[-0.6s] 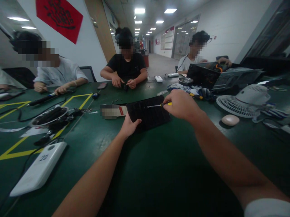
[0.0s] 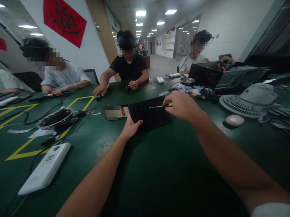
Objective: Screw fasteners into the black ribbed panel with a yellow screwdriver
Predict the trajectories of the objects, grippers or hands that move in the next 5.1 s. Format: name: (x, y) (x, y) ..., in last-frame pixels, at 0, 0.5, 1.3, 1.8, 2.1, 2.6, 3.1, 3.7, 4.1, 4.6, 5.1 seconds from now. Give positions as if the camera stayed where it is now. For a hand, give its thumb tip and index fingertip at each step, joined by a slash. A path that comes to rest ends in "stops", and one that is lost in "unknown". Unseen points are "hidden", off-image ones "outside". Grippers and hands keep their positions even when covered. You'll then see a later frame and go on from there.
yellow and black screwdriver: (163, 106) (163, 107) (163, 106) (163, 105) (163, 107) (164, 107) (164, 106) (164, 107) (163, 107) (165, 100) (156, 108)
right hand: (168, 107)/(163, 106) (167, 106)/(164, 106) (169, 107)/(164, 106) (168, 106)/(166, 106) (167, 106)/(165, 105) (169, 108)/(164, 106) (168, 107)/(165, 106) (167, 107)/(164, 106) (167, 109)/(164, 107) (168, 100)/(166, 99) (163, 110)/(159, 107)

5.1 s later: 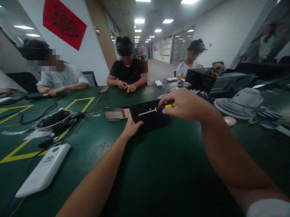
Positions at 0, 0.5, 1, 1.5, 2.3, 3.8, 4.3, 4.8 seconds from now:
yellow and black screwdriver: (157, 110) (169, 105) (164, 104) (163, 106) (162, 104) stops
left hand: (142, 122)/(138, 112) (137, 117)/(136, 112) (139, 117)/(136, 112) (138, 117)/(137, 112) (138, 117)/(137, 112) (143, 121)/(138, 113) stops
right hand: (164, 111)/(159, 109) (175, 105)/(170, 105) (168, 103)/(164, 104) (167, 105)/(164, 105) (167, 104)/(162, 102) (165, 104)/(165, 103) (169, 106)/(162, 104) (170, 104)/(164, 101)

